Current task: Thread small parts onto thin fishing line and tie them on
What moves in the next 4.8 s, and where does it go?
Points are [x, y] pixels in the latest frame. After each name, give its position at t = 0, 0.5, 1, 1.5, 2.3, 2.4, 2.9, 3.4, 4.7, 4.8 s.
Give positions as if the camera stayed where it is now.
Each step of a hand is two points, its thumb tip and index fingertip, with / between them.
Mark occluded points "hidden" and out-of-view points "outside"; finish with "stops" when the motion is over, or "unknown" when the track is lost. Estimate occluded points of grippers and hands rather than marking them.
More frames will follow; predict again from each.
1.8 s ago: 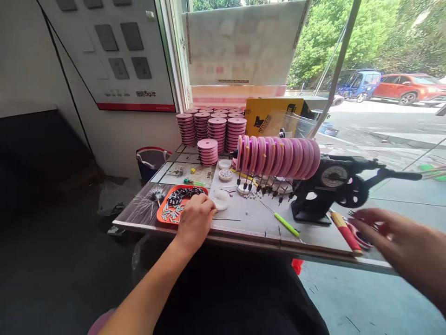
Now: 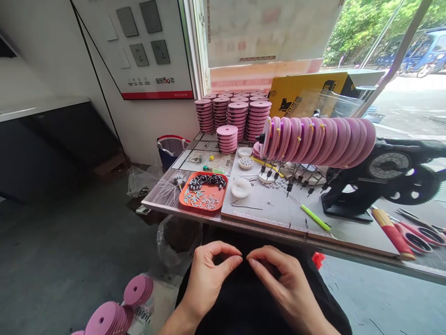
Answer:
left hand: [243, 256]/[243, 258] [247, 261]/[248, 264] [247, 260]/[249, 266] [243, 261]/[248, 266] [245, 259]/[249, 267] [246, 260]/[249, 266] [251, 256]/[258, 257] [247, 261]/[247, 258] [205, 191]/[212, 196] [205, 192]/[212, 196]
right hand: [250, 260]/[247, 267] [255, 260]/[249, 267] [255, 260]/[253, 271] [254, 259]/[252, 271] [256, 257]/[251, 267] [258, 257]/[252, 266] [256, 255]/[258, 273] [259, 255]/[261, 270] [250, 252]/[251, 261] [250, 253]/[251, 262]

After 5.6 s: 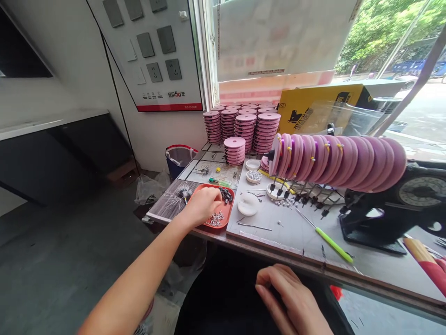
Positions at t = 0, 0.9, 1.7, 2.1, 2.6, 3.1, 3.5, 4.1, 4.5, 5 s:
thin fishing line: hidden [257, 276] [258, 278] [254, 264] [251, 237] [252, 237] [265, 240] [275, 240] [275, 240] [285, 240]
left hand: [219, 203]/[221, 207] [249, 275]/[241, 264] [253, 283]/[254, 268] [248, 256]/[248, 271] [243, 261]/[245, 232] [242, 269]/[248, 236] [239, 266]/[246, 235] [242, 258]/[247, 232] [243, 256]/[247, 230] [247, 259]/[249, 225]
right hand: [260, 285]/[263, 297] [264, 275]/[263, 288] [266, 277]/[266, 291] [263, 265]/[263, 277] [258, 234]/[260, 241] [256, 233]/[259, 241] [285, 238]/[291, 253] [313, 244]/[317, 253] [317, 245]/[321, 256] [307, 239]/[315, 254]

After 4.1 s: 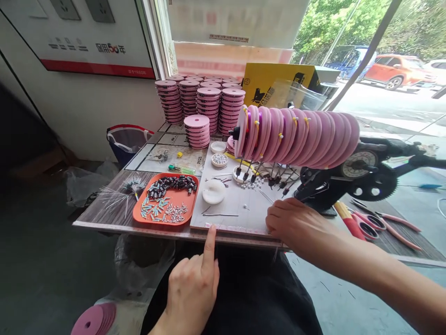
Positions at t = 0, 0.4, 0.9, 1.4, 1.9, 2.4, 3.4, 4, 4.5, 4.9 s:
thin fishing line: [240, 231] [241, 231] [250, 232] [244, 252] [246, 250] [243, 250] [249, 249] [246, 242] [244, 250] [241, 250]
left hand: [208, 258]/[212, 229] [209, 255]/[212, 227] [212, 263]/[212, 225] [243, 253]/[240, 256] [244, 248]/[242, 256] [245, 259]/[233, 230] [256, 256]/[253, 274] [245, 260]/[246, 271] [248, 259]/[245, 277] [247, 256]/[247, 271]
right hand: [274, 227]/[278, 236] [278, 228]/[282, 239] [271, 227]/[278, 242] [249, 253]/[252, 272] [255, 245]/[251, 262] [247, 255]/[251, 274] [254, 254]/[260, 270] [262, 255]/[256, 251] [247, 262]/[249, 268] [247, 252]/[241, 259]

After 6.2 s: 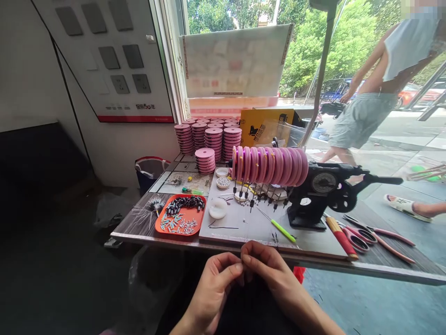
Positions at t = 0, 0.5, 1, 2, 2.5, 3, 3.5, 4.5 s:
thin fishing line: [242, 258] [254, 262] [258, 265] [266, 248] [274, 258] [261, 246] [261, 238] [291, 263]
small dark swivel connector: hidden [243, 266] [249, 259] [267, 253] [274, 264] hidden hidden [292, 268]
left hand: [246, 264]/[246, 272] [246, 266]/[245, 267] [252, 260]/[249, 259] [268, 256]/[269, 264] [276, 265]/[270, 265] [268, 254]/[267, 266] [262, 259]/[276, 262] [293, 266]/[292, 272]
right hand: [240, 255]/[243, 263] [275, 259]/[274, 265] [267, 272]/[265, 277] [271, 250]/[260, 239] [280, 252]/[278, 240] [268, 245]/[270, 262] [261, 231]/[258, 238] [296, 274]/[293, 290]

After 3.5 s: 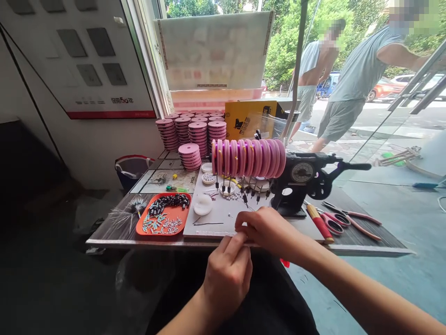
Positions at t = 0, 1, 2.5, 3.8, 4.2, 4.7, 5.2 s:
thin fishing line: [243, 234] [271, 255] [271, 253] [258, 245] [243, 235] [247, 239] [235, 231]
small dark swivel connector: hidden [272, 260] [270, 257] [258, 248] [254, 246] [249, 243] hidden
left hand: [244, 255]/[258, 256] [273, 259]/[272, 264] [272, 259]/[266, 257] [256, 250]/[252, 251] [243, 245]/[253, 249] [249, 246]/[248, 248] [242, 247]/[246, 248]
right hand: [243, 226]/[241, 233] [276, 266]/[274, 281] [279, 275]/[267, 274] [263, 262]/[257, 266] [240, 238]/[241, 248] [246, 231]/[242, 235] [228, 234]/[232, 247]

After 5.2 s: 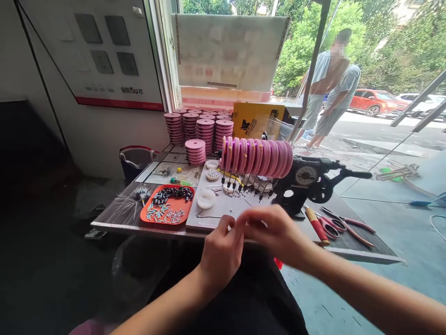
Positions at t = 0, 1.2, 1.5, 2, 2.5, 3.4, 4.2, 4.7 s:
thin fishing line: [238, 224] [245, 228] [243, 234] [242, 227] [229, 214] [226, 213] [260, 240] [267, 247]
small dark swivel connector: hidden [245, 228] [243, 232] [243, 227] [239, 225] [237, 225] [257, 245] [266, 254]
left hand: [243, 240]/[247, 241] [243, 232]/[243, 237] [244, 236]/[243, 239] [242, 232]/[242, 238] [232, 230]/[241, 233] [230, 230]/[239, 235] [257, 248]/[253, 245] [267, 254]/[267, 261]
right hand: [234, 225]/[236, 237] [247, 229]/[242, 234] [237, 255]/[237, 269] [244, 229]/[239, 234] [219, 209]/[223, 216] [215, 207]/[218, 214] [261, 252]/[255, 259] [269, 275]/[269, 290]

